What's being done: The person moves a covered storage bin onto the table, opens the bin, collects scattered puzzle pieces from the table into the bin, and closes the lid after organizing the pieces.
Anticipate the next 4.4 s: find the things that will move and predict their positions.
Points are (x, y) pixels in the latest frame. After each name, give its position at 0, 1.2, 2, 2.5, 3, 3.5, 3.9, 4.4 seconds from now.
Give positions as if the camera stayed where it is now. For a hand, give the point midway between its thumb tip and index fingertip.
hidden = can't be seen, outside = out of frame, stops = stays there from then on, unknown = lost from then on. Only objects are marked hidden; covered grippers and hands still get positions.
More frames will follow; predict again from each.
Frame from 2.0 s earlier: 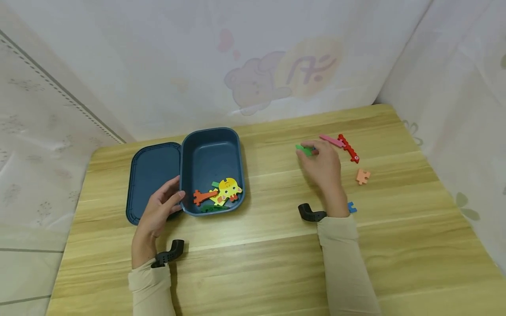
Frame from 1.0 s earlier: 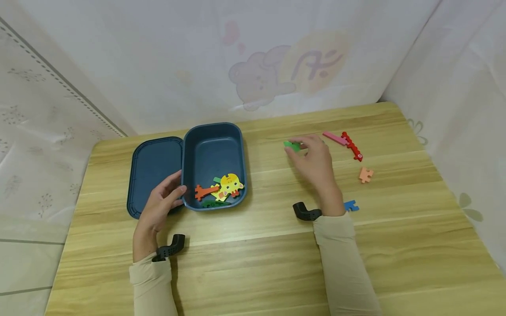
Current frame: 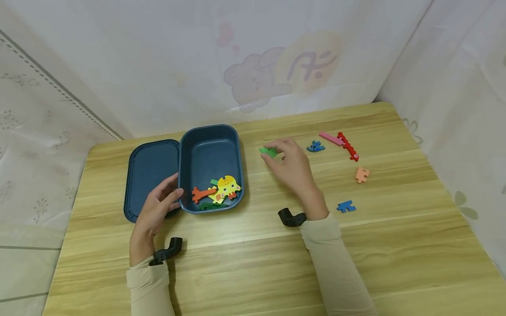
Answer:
light green puzzle piece: (269, 152) (253, 158) (241, 162) (235, 165) (231, 170) (228, 172) (232, 173) (227, 164)
right hand: (272, 151) (256, 157) (245, 163) (238, 168) (235, 171) (232, 173) (233, 173) (236, 169)

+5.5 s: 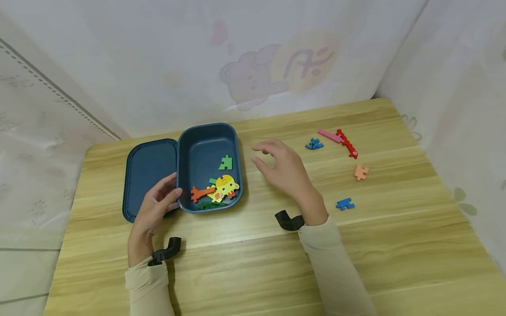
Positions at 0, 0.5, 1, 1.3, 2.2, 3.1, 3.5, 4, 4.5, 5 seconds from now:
right hand: (260, 155) (281, 168) (305, 181) (319, 189) (340, 197) (348, 205) (349, 206) (350, 206) (349, 205) (344, 202)

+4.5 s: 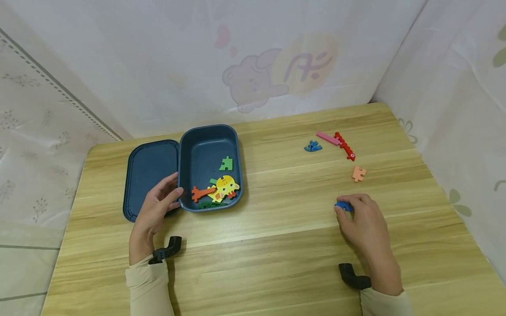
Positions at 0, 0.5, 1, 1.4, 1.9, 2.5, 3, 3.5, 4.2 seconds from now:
blue rectangular puzzle piece: (343, 205) (339, 202) (333, 194) (326, 188) (321, 182) (321, 167) (310, 163) (300, 158) (287, 157)
right hand: (347, 205) (342, 202) (336, 194) (331, 189) (326, 182) (326, 168) (315, 164) (305, 159) (293, 158)

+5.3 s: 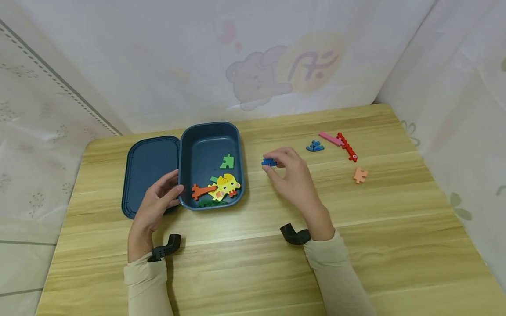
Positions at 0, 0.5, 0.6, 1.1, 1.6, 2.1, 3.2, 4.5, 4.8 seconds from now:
blue rectangular puzzle piece: (270, 162) (261, 166) (260, 166) (252, 170) (246, 173) (240, 177) (234, 181) (204, 195) (204, 195)
right hand: (273, 163) (264, 167) (262, 167) (255, 171) (249, 174) (243, 179) (238, 182) (250, 172) (254, 170)

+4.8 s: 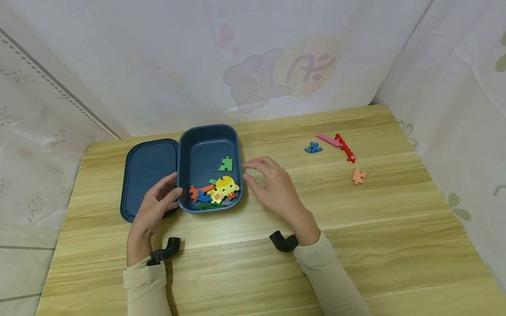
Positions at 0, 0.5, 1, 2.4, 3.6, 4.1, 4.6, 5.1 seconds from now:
right hand: (252, 172) (265, 165) (276, 162) (308, 155) (344, 151) (352, 153) (358, 158) (359, 163)

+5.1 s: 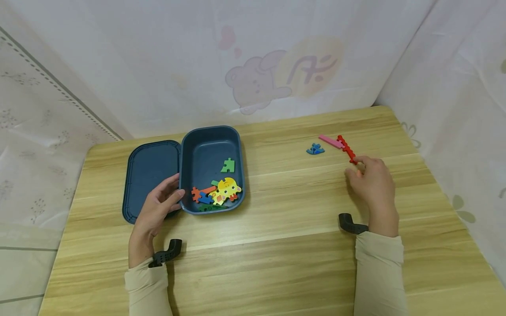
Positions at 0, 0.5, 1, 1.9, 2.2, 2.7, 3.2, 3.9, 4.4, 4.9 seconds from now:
peach puzzle piece: (361, 177) (361, 177) (361, 175) (361, 176) (361, 174) (361, 173) (358, 170) (352, 166) (347, 164) (343, 162)
right hand: (361, 164) (365, 167) (366, 172) (368, 174) (368, 172) (369, 171) (365, 167) (360, 164) (355, 162) (350, 160)

